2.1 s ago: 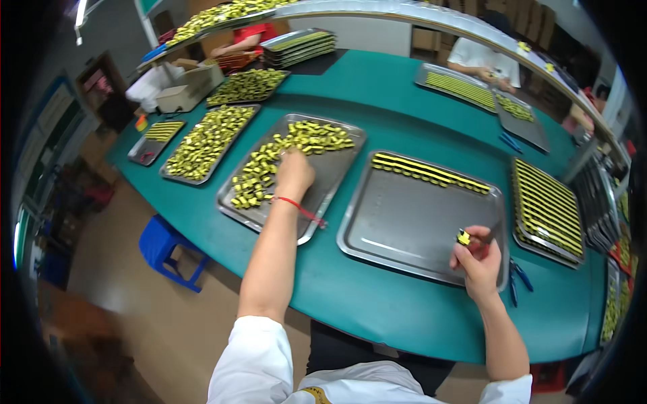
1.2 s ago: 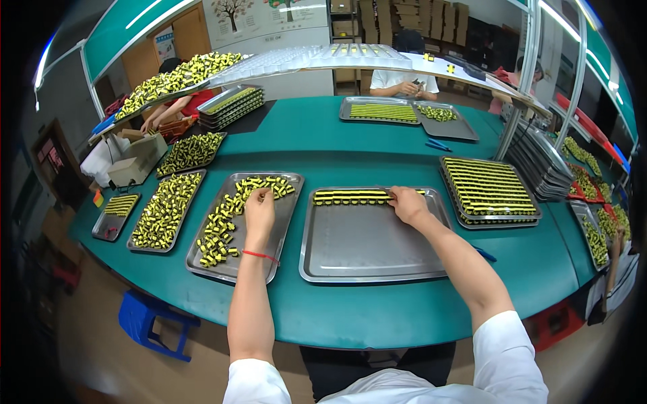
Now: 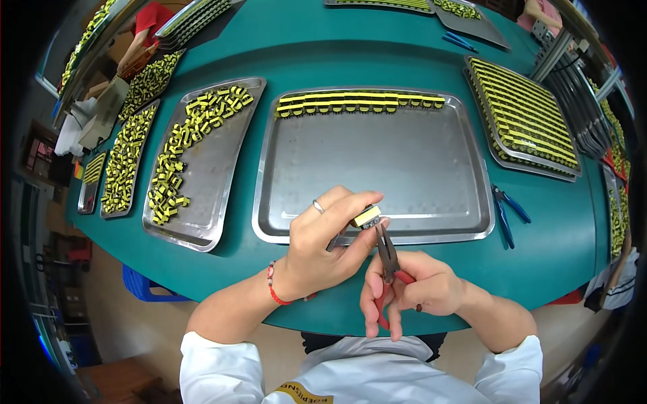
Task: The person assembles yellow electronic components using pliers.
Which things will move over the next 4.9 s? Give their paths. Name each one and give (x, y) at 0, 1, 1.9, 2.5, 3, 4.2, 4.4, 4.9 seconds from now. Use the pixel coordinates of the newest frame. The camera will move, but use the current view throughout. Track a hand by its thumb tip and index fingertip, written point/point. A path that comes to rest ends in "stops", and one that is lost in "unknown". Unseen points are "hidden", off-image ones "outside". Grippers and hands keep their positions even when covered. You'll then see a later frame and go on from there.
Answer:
red-handled pliers: (389, 264) (388, 254) (382, 255) (425, 253) (414, 253) (416, 240) (399, 251) (393, 250)
gray square metal plate: (340, 235) (343, 231) (343, 230) (346, 220) (363, 221) (352, 221) (353, 230) (356, 228)
yellow and black electronic component: (367, 216) (369, 213) (369, 214) (387, 230) (371, 240) (375, 226) (362, 226) (361, 226)
left hand: (378, 222)/(382, 196) (377, 219)/(379, 196) (379, 220)/(379, 196) (327, 178)/(379, 182) (341, 215)/(400, 195) (368, 204)/(377, 178) (355, 190)/(389, 190) (347, 185)/(389, 194)
right hand: (407, 306)/(377, 293) (402, 298)/(375, 283) (384, 292)/(370, 283) (383, 246)/(395, 213) (375, 256)/(381, 227) (381, 236)/(384, 214) (374, 234)/(375, 218) (375, 230)/(373, 218)

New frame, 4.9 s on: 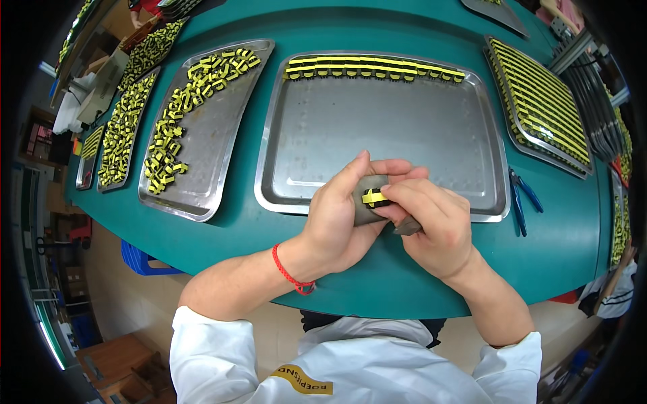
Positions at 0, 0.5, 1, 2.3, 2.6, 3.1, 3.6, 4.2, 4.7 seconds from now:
red-handled pliers: (408, 226) (437, 227) (435, 223) (451, 190) (467, 158) (446, 69) (432, 72) (440, 164) (422, 242)
gray square metal plate: (369, 200) (360, 202) (392, 230) hidden hidden hidden hidden (260, 115) (349, 181)
yellow and black electronic component: (375, 198) (369, 210) hidden (406, 200) (418, 161) (436, 75) (422, 77) (427, 73) (427, 73)
yellow and black electronic component: hidden hidden hidden hidden hidden hidden (225, 89) (301, 83) (388, 174)
left hand: (362, 151)/(407, 165) (396, 205)/(402, 153) (405, 227)/(437, 162) (161, 73)/(166, 84) (200, 100)/(200, 85) (218, 103)/(215, 90) (227, 100)/(227, 91) (297, 99)/(312, 75) (398, 196)/(390, 147)
right hand: (389, 203)/(390, 189) (390, 239)/(395, 204) (396, 224)/(395, 193) (412, 202)/(418, 180) (424, 171)/(428, 145) (436, 81)/(444, 76) (430, 86)/(434, 77) (434, 218)/(418, 174) (432, 289)/(403, 268)

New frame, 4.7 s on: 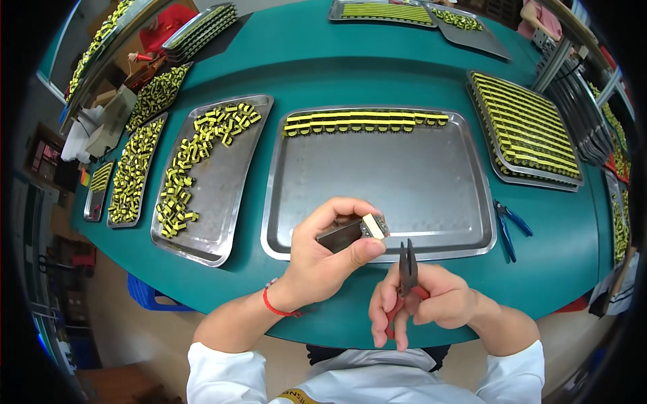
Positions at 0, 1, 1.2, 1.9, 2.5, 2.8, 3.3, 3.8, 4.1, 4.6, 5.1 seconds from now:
red-handled pliers: (408, 281) (394, 289) (397, 277) (394, 280) (388, 279) (392, 277) (390, 275) (413, 263) (428, 272) (415, 276) (410, 275)
gray square metal plate: (341, 234) (346, 261) (349, 259) (346, 258) (346, 250) (347, 255) (349, 248) (360, 255) (352, 241) (364, 251) (372, 240)
yellow and black electronic component: (374, 226) (376, 252) (381, 242) (375, 244) (373, 236) (376, 241) (375, 234) (384, 242) (384, 255) (376, 258) (378, 257)
left hand: (382, 245)/(375, 202) (389, 260)/(382, 235) (372, 249)/(385, 223) (370, 248)/(383, 224) (377, 242)/(372, 222) (378, 249)/(379, 226) (380, 246)/(376, 224) (394, 253)/(390, 240) (324, 199)/(381, 205) (350, 237)/(401, 222) (360, 238)/(405, 223)
right hand: (420, 320)/(391, 304) (413, 334)/(380, 323) (415, 323)/(386, 308) (408, 321)/(386, 311) (407, 322)/(374, 310) (408, 319)/(384, 307) (392, 312)/(377, 299) (386, 256)/(400, 238) (386, 273)/(392, 239) (379, 271)/(384, 242) (376, 271)/(382, 244)

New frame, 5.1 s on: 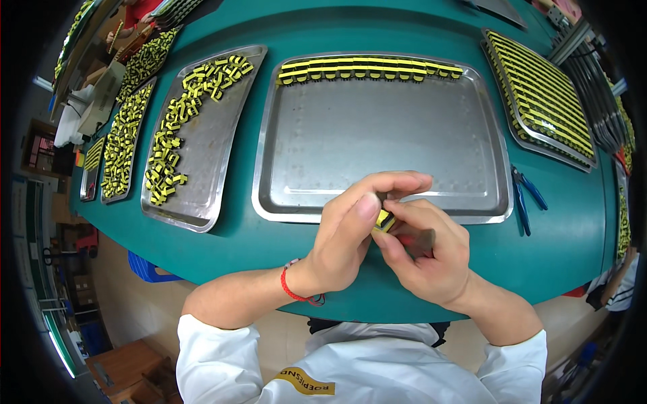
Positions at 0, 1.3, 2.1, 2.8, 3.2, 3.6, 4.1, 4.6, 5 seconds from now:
red-handled pliers: (421, 242) (461, 208) (438, 235) (434, 228) (444, 215) (466, 163) (439, 77) (434, 65) (421, 189)
gray square metal plate: (379, 199) (361, 200) (376, 253) hidden hidden hidden hidden hidden (346, 173)
yellow and black electronic component: (384, 219) hidden (385, 234) (390, 218) (392, 210) (427, 166) (435, 83) (431, 77) (434, 75)
yellow and black electronic component: hidden hidden hidden hidden hidden hidden hidden (187, 110) (360, 147)
left hand: (364, 196)/(417, 181) (379, 177)/(389, 154) (402, 236)/(427, 174) (411, 240)/(421, 166) (364, 151)/(383, 145) (198, 134)/(196, 131) (198, 133)/(197, 130) (200, 107)/(201, 107) (335, 116)/(373, 130)
right hand: (382, 235)/(390, 204) (414, 204)/(419, 175) (388, 255)/(392, 217) (392, 238)/(393, 208) (398, 219)/(409, 192) (428, 169)/(432, 146) (436, 89)/(443, 81) (434, 83)/(441, 73) (417, 234)/(394, 189)

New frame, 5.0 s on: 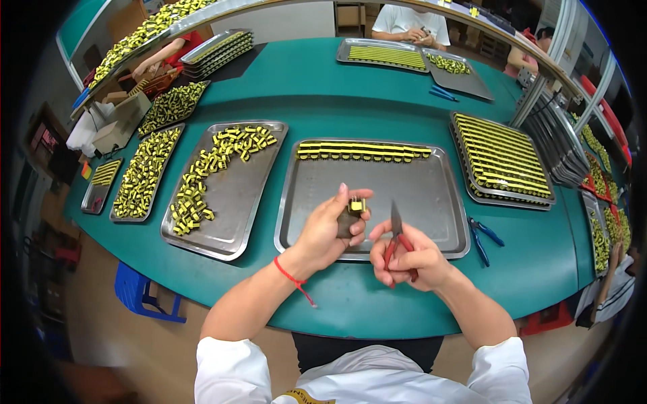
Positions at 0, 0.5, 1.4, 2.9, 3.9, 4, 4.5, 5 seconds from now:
red-handled pliers: (396, 231) (386, 268) (385, 267) (383, 266) (382, 265) (381, 265) (399, 265) (415, 266)
gray square metal plate: (347, 223) (353, 246) (353, 257) (351, 249) (349, 248) (349, 248) (346, 237) (357, 243)
yellow and black electronic component: (357, 206) (372, 233) (375, 239) (372, 236) (371, 234) (371, 234) (368, 230) (385, 249)
left hand: (343, 185)/(366, 196) (374, 240)/(383, 213) (365, 243)/(381, 220) (375, 242)/(380, 221) (371, 241)/(379, 220) (370, 240)/(379, 220) (372, 237)/(373, 222) (359, 222)/(385, 227)
right hand: (395, 261)/(379, 232) (402, 303)/(377, 291) (394, 299)/(376, 289) (394, 300)/(374, 289) (393, 300)/(374, 288) (393, 301)/(374, 289) (381, 287)/(377, 271) (383, 262)/(392, 237)

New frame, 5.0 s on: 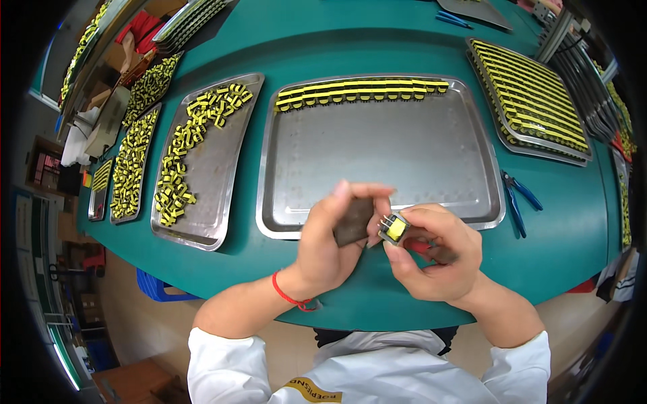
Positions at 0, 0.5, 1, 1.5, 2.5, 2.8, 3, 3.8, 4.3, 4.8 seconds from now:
red-handled pliers: (435, 252) (421, 249) (418, 252) (416, 229) (433, 212) (428, 233) (425, 235) (444, 199) stops
gray square metal plate: (353, 221) (360, 221) (367, 215) (363, 226) (358, 217) (348, 219) (353, 221) (404, 207) (400, 204) (399, 203)
yellow and black electronic component: (393, 228) (374, 234) (375, 232) (376, 225) (363, 226) (358, 227) (363, 229) hidden hidden hidden
left hand: (353, 194)/(392, 195) (330, 214)/(400, 195) (349, 217)/(403, 195) (348, 184)/(401, 190) (376, 201)/(381, 177) (380, 219)/(376, 171) (382, 223)/(380, 173) outside unknown
right hand: (392, 244)/(402, 214) (381, 249)/(384, 217) (379, 248)/(385, 217) (380, 237)/(385, 211) (407, 219)/(399, 194) (380, 254)/(380, 215) (379, 256)/(381, 215) (414, 229)/(397, 201) (413, 221)/(396, 201) (408, 224)/(393, 194)

